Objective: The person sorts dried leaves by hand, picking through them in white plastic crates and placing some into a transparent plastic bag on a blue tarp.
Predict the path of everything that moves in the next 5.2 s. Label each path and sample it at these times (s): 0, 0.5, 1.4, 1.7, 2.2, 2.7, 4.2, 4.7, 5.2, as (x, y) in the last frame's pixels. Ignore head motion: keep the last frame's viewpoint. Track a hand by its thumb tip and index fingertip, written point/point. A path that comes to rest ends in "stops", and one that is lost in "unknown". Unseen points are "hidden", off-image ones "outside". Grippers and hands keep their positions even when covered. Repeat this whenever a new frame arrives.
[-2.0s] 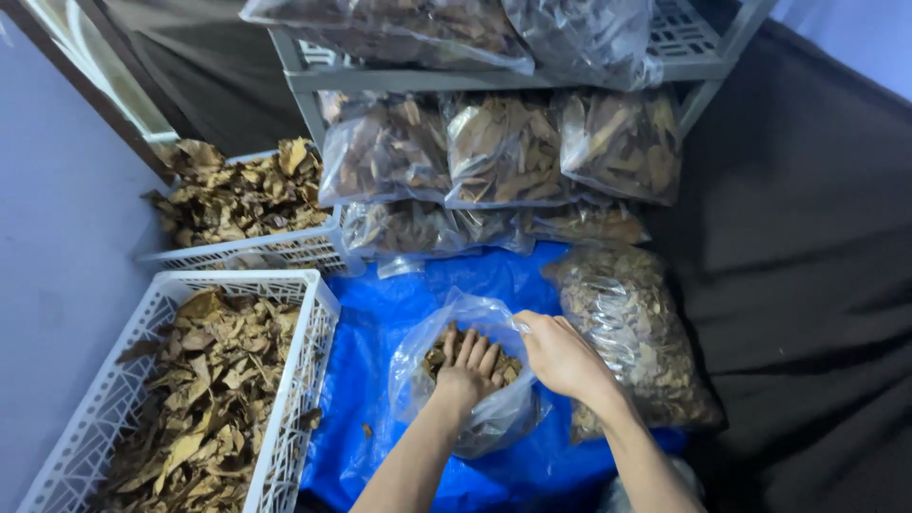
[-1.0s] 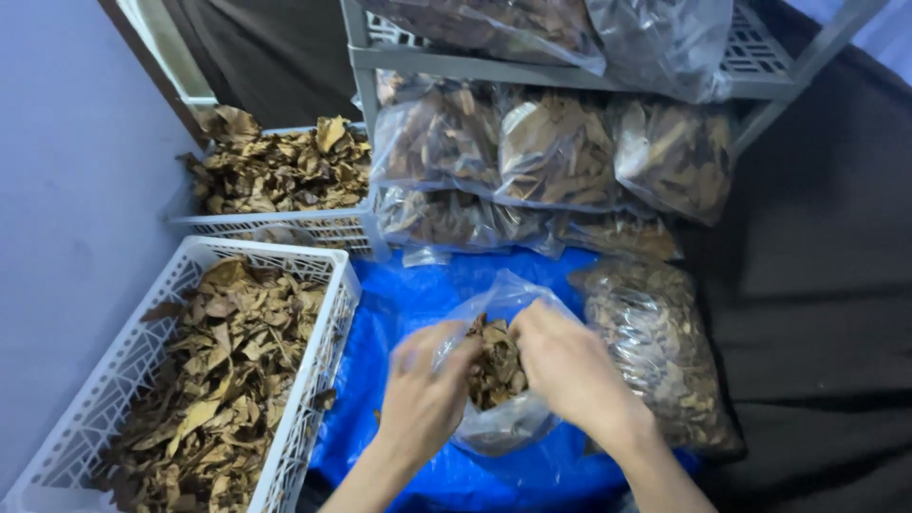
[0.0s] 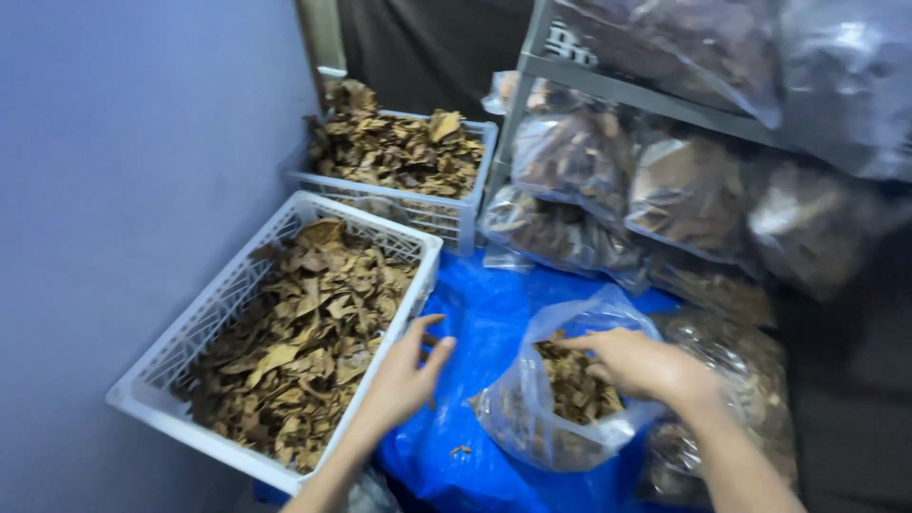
handful of dried leaves: hidden hidden hidden (352, 308) (356, 299) (403, 341) hidden hidden hidden
left hand: (450, 342)/(445, 318) (311, 370)/(282, 326) (317, 373)/(323, 350) (317, 373)/(323, 351) (285, 346)/(291, 340) (391, 343)/(404, 324) (450, 364)/(461, 375) (629, 334)/(609, 355) (613, 388)/(586, 348)
right hand: (593, 371)/(557, 344) (346, 386)/(340, 366) (365, 331)/(349, 298) (365, 303)/(351, 293) (373, 290)/(346, 280) (411, 344)/(402, 332) (455, 362)/(463, 334) (651, 364)/(686, 307) (667, 369)/(646, 359)

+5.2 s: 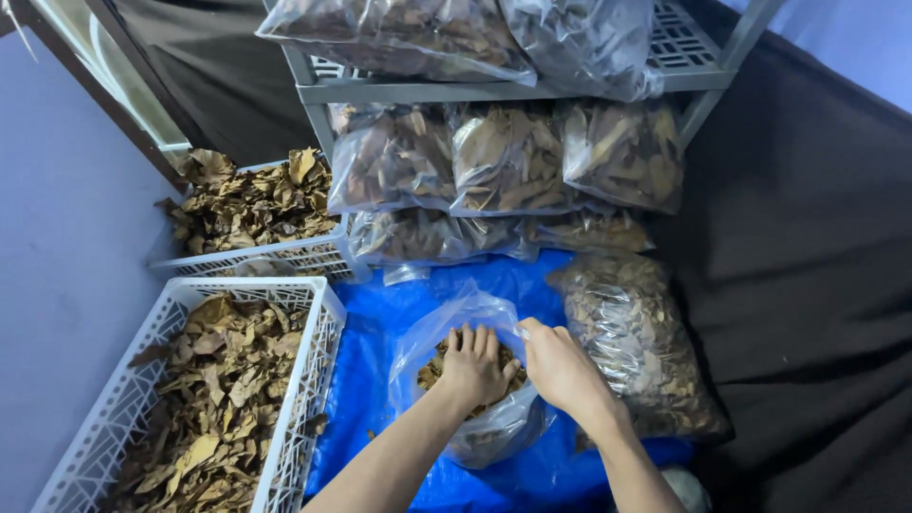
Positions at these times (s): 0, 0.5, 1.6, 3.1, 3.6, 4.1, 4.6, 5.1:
open clear plastic bag of leaves: (473, 379) (479, 392) (477, 379) (487, 363) stops
handful of dried leaves: hidden hidden hidden hidden (227, 391) (227, 368) (185, 416) (270, 366)
left hand: (519, 366)/(490, 336) (499, 381)/(486, 353) (388, 407)/(423, 400) (229, 465)/(226, 445) (233, 464)/(215, 441) (205, 459)/(172, 428) (156, 403)/(207, 377) (243, 356)/(265, 331)
right hand: (534, 338)/(521, 334) (540, 343)/(522, 339) (544, 343)/(543, 318) (242, 425)/(199, 429) (240, 409)/(228, 413) (250, 368)/(212, 368) (196, 420)/(158, 416) (242, 380)/(237, 374)

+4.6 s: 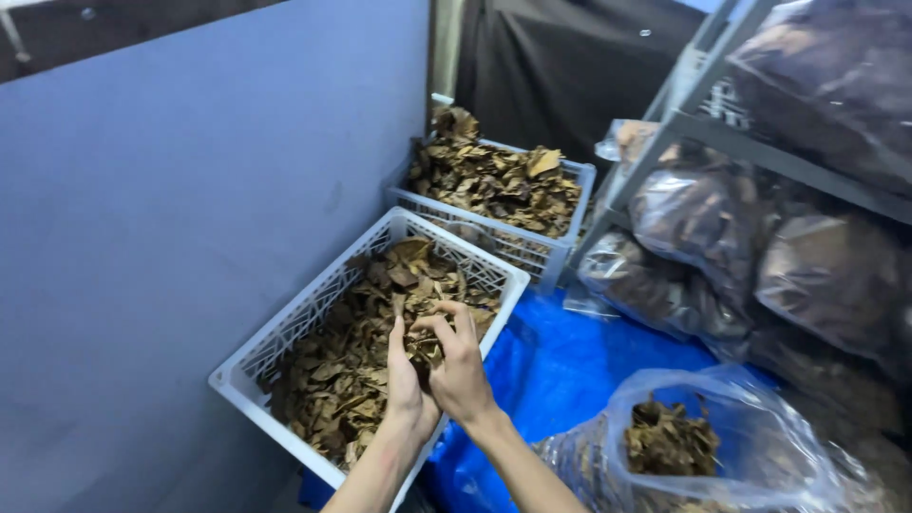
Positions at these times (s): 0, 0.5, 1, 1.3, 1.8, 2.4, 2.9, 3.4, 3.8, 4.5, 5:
open clear plastic bag of leaves: (684, 445) (684, 445) (684, 445) (684, 445) (684, 445) (684, 445) (684, 445) (665, 453) (674, 455) (662, 469) (682, 463)
handful of dried leaves: (423, 339) (565, 351) (693, 385) (706, 398) hidden hidden (705, 422) hidden hidden hidden hidden
left hand: (406, 315)/(439, 313) (526, 324)/(548, 310) (676, 358)/(701, 362) (681, 359)/(707, 363) (748, 367)/(753, 387) (729, 360)/(768, 380) (722, 370)/(716, 394) (638, 422)/(608, 407) (658, 400)/(663, 399) (660, 393)/(665, 431) (685, 412)/(668, 340)
right hand: (437, 350)/(415, 330) (585, 362)/(550, 345) (713, 393)/(715, 346) (735, 402)/(715, 372) (726, 442)/(708, 376) (740, 409)/(707, 364) (707, 385)/(725, 402) (649, 407)/(665, 440) (649, 443)/(643, 394) (618, 488)/(603, 441) (658, 489)/(624, 428)

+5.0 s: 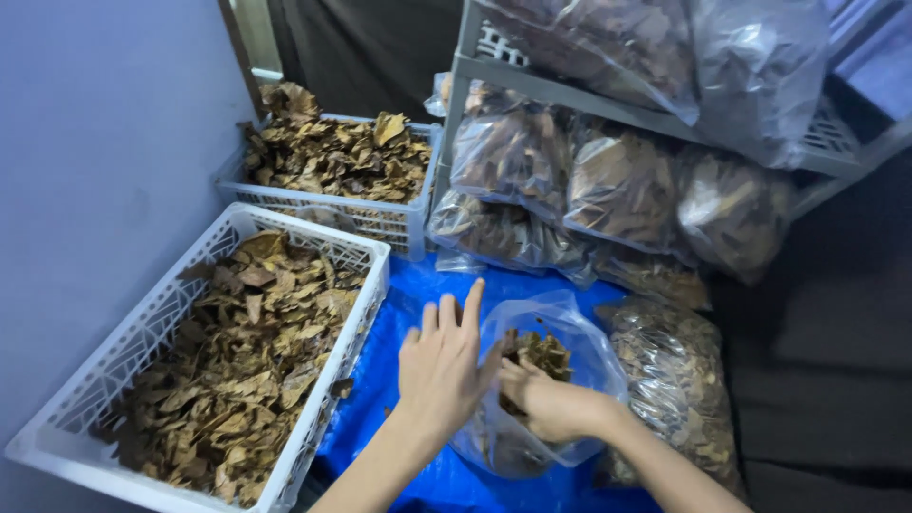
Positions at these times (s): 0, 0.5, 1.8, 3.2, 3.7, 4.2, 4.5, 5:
handful of dried leaves: hidden hidden hidden hidden (264, 292) (312, 280) (310, 323) (399, 372)
left hand: (504, 340)/(477, 279) (568, 411)/(553, 346) (430, 383)/(453, 373) (236, 401)/(233, 362) (237, 405)/(234, 371) (202, 355)/(194, 359) (267, 327)/(294, 307) (385, 348)/(400, 354)
right hand: (506, 415)/(472, 369) (598, 372)/(574, 354) (506, 386)/(508, 359) (274, 348)/(255, 323) (265, 304)/(252, 291) (307, 286)/(304, 271) (331, 325)/(329, 308) (411, 415)/(388, 383)

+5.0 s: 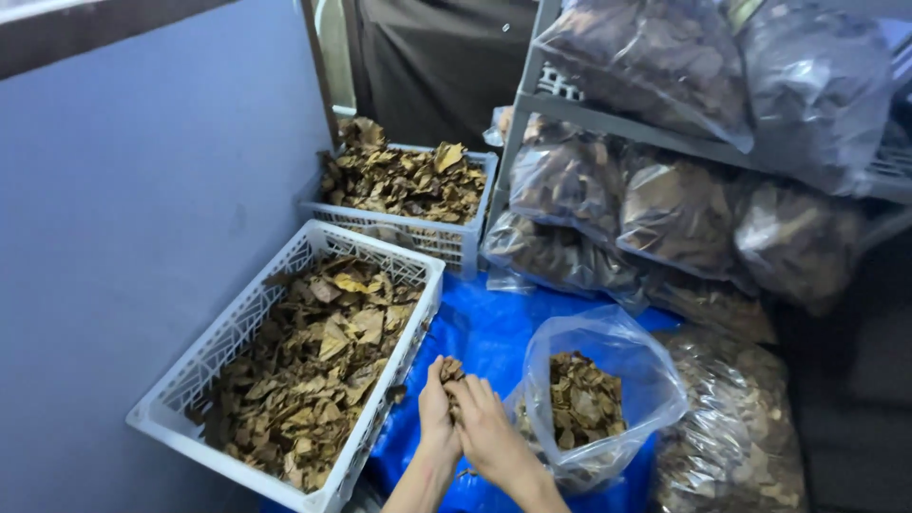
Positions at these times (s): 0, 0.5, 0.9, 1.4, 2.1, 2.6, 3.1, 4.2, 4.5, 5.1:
open clear plastic bag of leaves: (591, 402) (591, 402) (591, 402) (591, 402) (591, 402) (591, 402) (555, 394) (560, 410) (581, 410) (588, 415)
handful of dried leaves: (452, 380) (463, 389) (462, 390) (460, 392) (472, 367) hidden hidden hidden hidden hidden
left hand: (439, 357)/(452, 364) (456, 366)/(460, 381) (471, 373)/(477, 375) (416, 364)/(448, 346) (448, 337)/(500, 321) (593, 321)/(585, 351) (606, 402)/(586, 351) (617, 407)/(609, 364) (558, 372)/(540, 338) (530, 359)/(544, 350)
right hand: (463, 421)/(443, 389) (468, 413)/(456, 377) (466, 384)/(456, 341) (446, 383)/(438, 383) (480, 365)/(479, 353) (631, 347)/(651, 295) (651, 375)/(647, 384) (667, 384)/(662, 368) (601, 391)/(612, 382) (544, 440)/(533, 390)

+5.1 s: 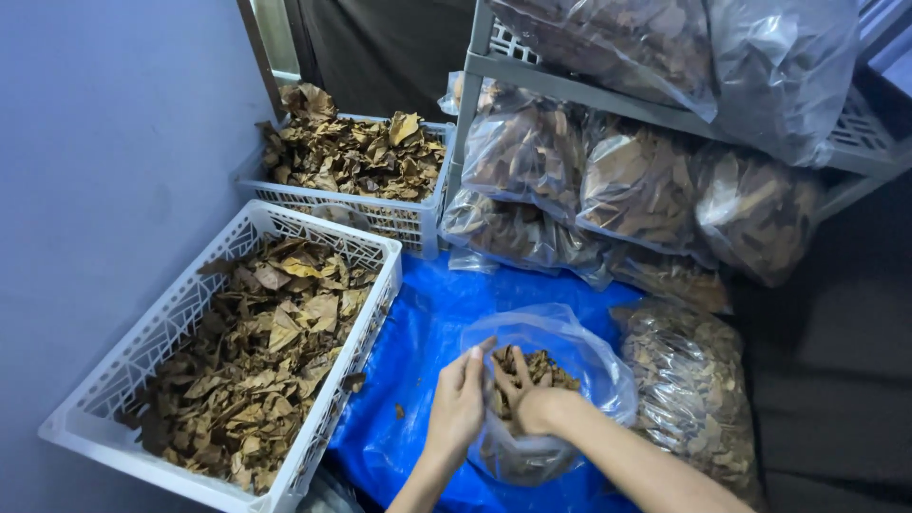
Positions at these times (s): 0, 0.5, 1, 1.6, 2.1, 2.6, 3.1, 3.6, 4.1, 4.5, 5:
open clear plastic bag of leaves: (544, 396) (540, 397) (539, 393) (541, 366) stops
handful of dried leaves: hidden hidden hidden hidden hidden (295, 307) (302, 292) (338, 291) (386, 351) (414, 379) (403, 399)
left hand: (479, 346)/(496, 335) (487, 347)/(494, 330) (303, 365)/(315, 353) (281, 404)/(249, 351) (285, 404)/(261, 352) (283, 401)/(258, 354) (282, 403)/(257, 356) (261, 338)/(256, 335) (367, 332)/(384, 315) (376, 359)/(404, 336) (364, 368)/(409, 343)
right hand: (499, 425)/(489, 373) (527, 387)/(501, 355) (551, 380)/(511, 362) (294, 372)/(302, 355) (301, 347)/(274, 315) (302, 317)/(294, 320) (309, 293)/(293, 291) (348, 289)/(333, 281) (384, 364)/(380, 374) (398, 370)/(397, 362) (405, 378)/(398, 355)

